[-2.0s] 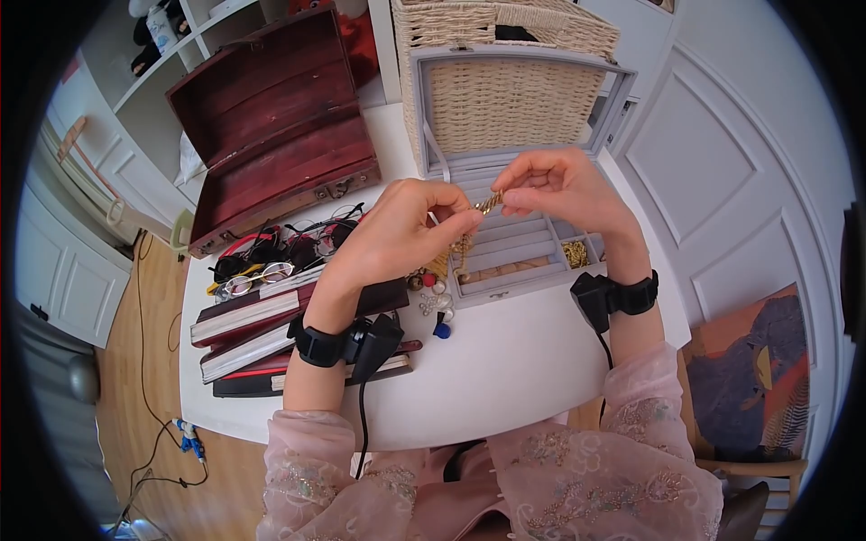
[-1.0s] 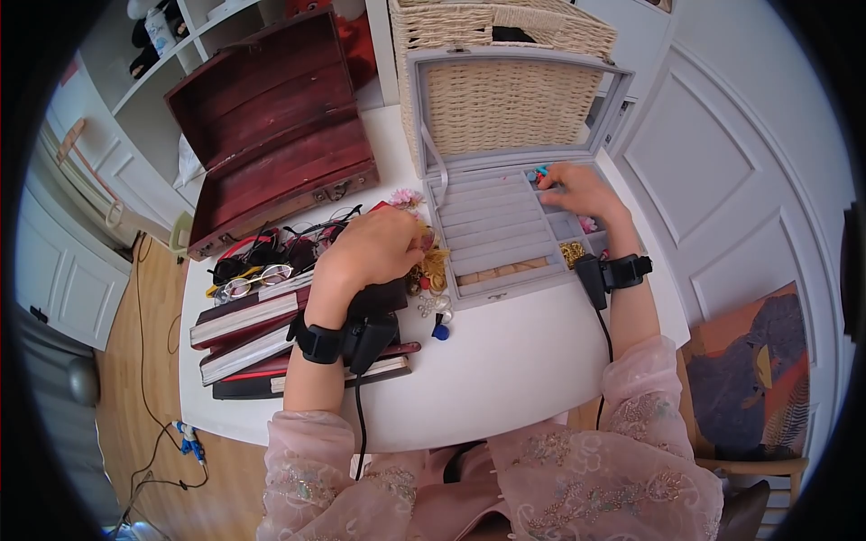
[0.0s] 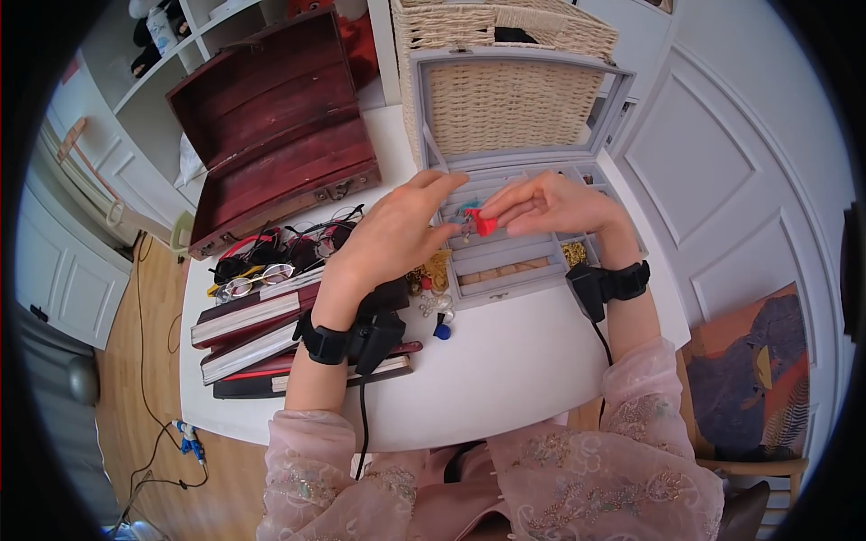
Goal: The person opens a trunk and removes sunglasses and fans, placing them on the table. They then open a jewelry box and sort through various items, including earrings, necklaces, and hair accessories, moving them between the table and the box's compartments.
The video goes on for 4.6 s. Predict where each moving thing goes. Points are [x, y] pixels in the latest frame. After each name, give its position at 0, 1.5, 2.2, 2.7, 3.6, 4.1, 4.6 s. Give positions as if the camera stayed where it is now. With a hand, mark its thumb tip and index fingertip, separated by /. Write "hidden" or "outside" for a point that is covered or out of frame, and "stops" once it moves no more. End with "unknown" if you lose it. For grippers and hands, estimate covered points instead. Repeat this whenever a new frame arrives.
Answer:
red and teal earrings: [475, 219] [428, 257] stops
small yellow earring: hidden [562, 178] [562, 176] [562, 176] [463, 229] hidden hidden
left hand: [456, 218]/[463, 181] [416, 251]/[410, 244] [417, 252]/[411, 243] [417, 253]/[410, 243] [460, 226]/[464, 204] [434, 228]/[436, 219] [399, 235]/[404, 230]
right hand: [508, 230]/[486, 210] [570, 191]/[570, 185] [565, 190]/[567, 185] [565, 190]/[570, 189] [507, 262]/[474, 233] [530, 244]/[504, 214] [573, 240]/[578, 230]

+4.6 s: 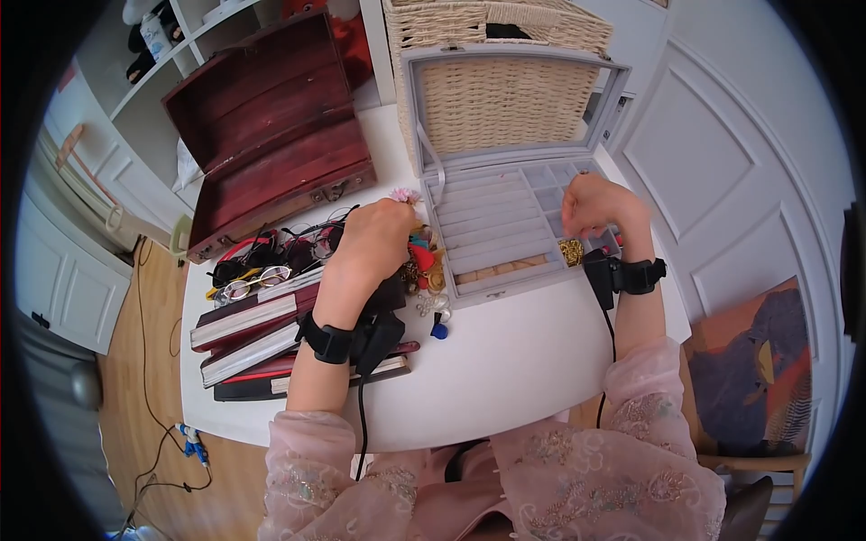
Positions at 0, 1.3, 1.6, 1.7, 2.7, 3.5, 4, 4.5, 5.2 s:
chunky gold chain necklace: [571, 250] [569, 245] [542, 225] [533, 225] [453, 211] [443, 218] [459, 203] [454, 220] [440, 227]
left hand: [394, 235]/[399, 229] [411, 244]/[412, 227] [456, 243]/[458, 214] [480, 249]/[482, 208] [449, 176]/[449, 176] [437, 172]/[435, 174] [458, 218]/[444, 214] [467, 245]/[444, 228] [428, 238]/[430, 225]
right hand: [570, 237]/[575, 226] [572, 221]/[564, 217] [522, 184]/[522, 183] [512, 180]/[511, 175] [468, 255]/[465, 238] [470, 243]/[474, 242] [470, 206]/[465, 205] [464, 226]/[457, 222] [469, 223]/[462, 217]

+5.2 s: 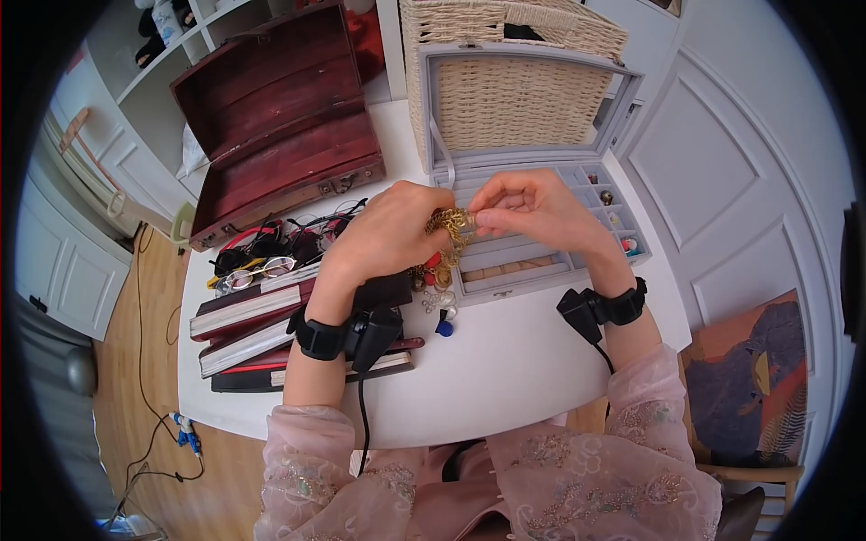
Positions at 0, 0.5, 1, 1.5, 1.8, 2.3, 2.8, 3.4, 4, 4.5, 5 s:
chunky gold chain necklace: [452, 223] [441, 227] [438, 224] [439, 247] [436, 256] [438, 256] [439, 254] [438, 252] [439, 255] [441, 263] hidden
left hand: [439, 234]/[441, 221] [426, 222]/[432, 206] [420, 214]/[429, 194] [418, 224]/[423, 217] [408, 226]/[410, 222] [411, 233]/[415, 229] [415, 239]/[418, 230] [419, 241]/[424, 226] [418, 240]/[420, 233] [436, 243]/[436, 236] [449, 262]/[452, 252]
right hand: [482, 220]/[475, 214] [481, 224]/[474, 219] [479, 227]/[471, 221] [490, 206]/[482, 204] [531, 166]/[525, 164] [570, 155]/[566, 155] [600, 183]/[597, 184] [595, 223]/[597, 220] [599, 220]/[595, 212] stops

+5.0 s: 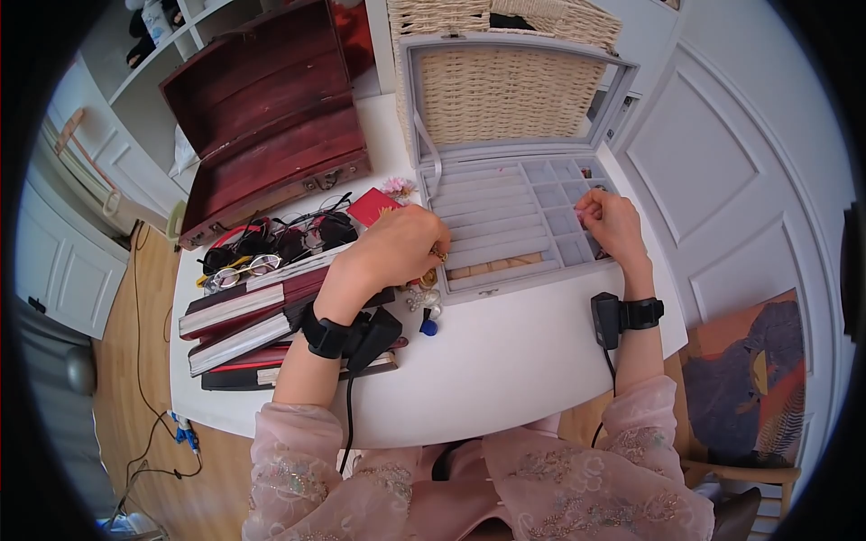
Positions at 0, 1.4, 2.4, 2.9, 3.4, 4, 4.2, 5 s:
pink flower earring: [580, 212] [564, 201] [506, 252] [410, 209] hidden hidden hidden hidden
left hand: [432, 259]/[436, 249] [438, 253]/[430, 247] [488, 283]/[494, 256] [407, 226]/[400, 218] [411, 240]/[411, 209] [411, 247]/[414, 212] [411, 246]/[415, 211] [411, 246]/[407, 225]
right hand: [586, 215]/[585, 209] [571, 199]/[570, 194] [508, 246]/[508, 237] [559, 201]/[559, 193] [613, 187]/[612, 179] [607, 212]/[612, 206] stops

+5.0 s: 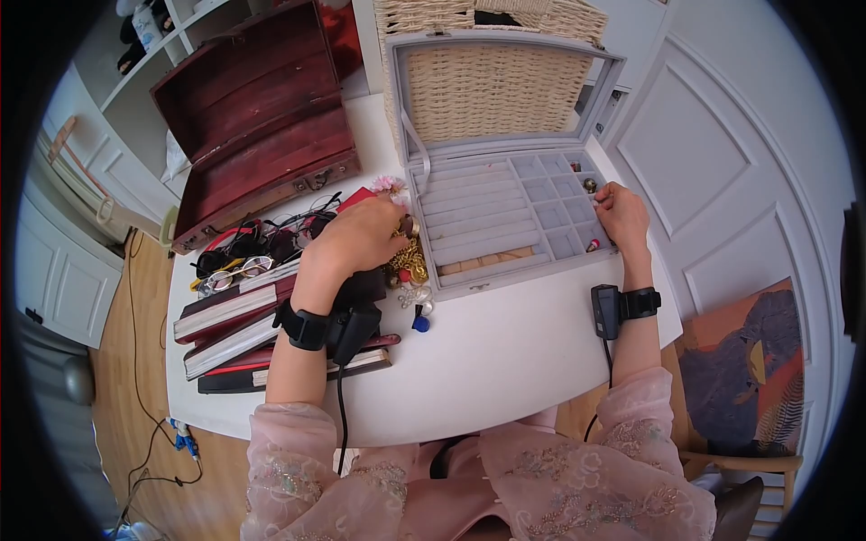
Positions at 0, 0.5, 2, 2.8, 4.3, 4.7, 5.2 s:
left hand: [401, 243]/[397, 223] [404, 246]/[398, 226] [466, 251]/[472, 225] [423, 267]/[422, 260] [401, 262]/[400, 244] stops
right hand: [596, 207]/[602, 199] [598, 208]/[602, 199] [495, 251]/[495, 233] [493, 238]/[494, 228] [590, 189]/[591, 186] [583, 190]/[589, 191] [581, 191]/[589, 192]

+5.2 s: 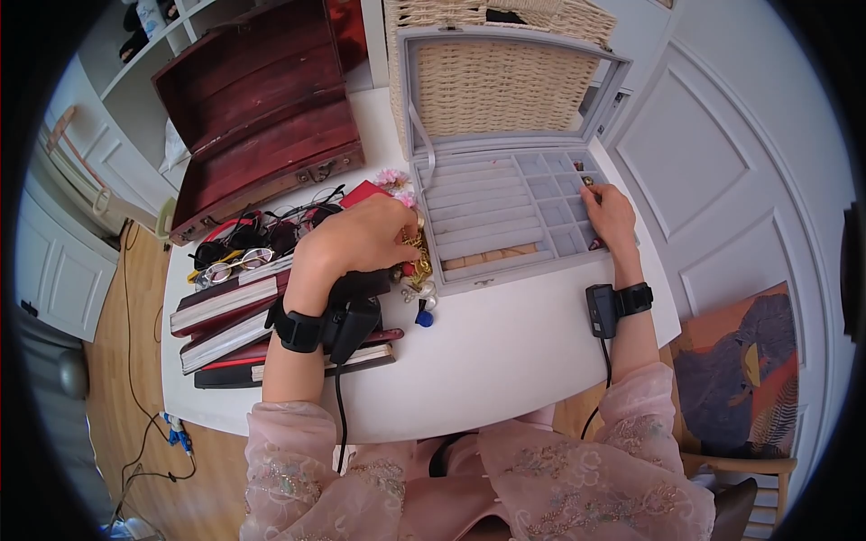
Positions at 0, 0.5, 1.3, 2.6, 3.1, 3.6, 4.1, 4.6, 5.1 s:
bronze ball earrings: [589, 181] [588, 182] [521, 185] [426, 265] hidden hidden hidden hidden hidden
small reddish-brown earring: [579, 166] [579, 166] [579, 166] [579, 166] [579, 166] [579, 166] [579, 166] [560, 174] [542, 181]
left hand: [411, 253]/[406, 237] [414, 254]/[407, 239] [432, 232]/[427, 217] [418, 270]/[417, 258] [421, 282]/[417, 267] [415, 277]/[410, 260] [399, 254]/[389, 237] [391, 250]/[384, 236] [404, 249]/[396, 232]
right hand: [584, 190]/[591, 191] [584, 190]/[594, 188] [540, 190]/[535, 176] [495, 249]/[478, 235] [492, 247]/[477, 235] [517, 217]/[503, 205] [582, 159]/[578, 157] [583, 167]/[584, 165] [555, 170]/[555, 166]

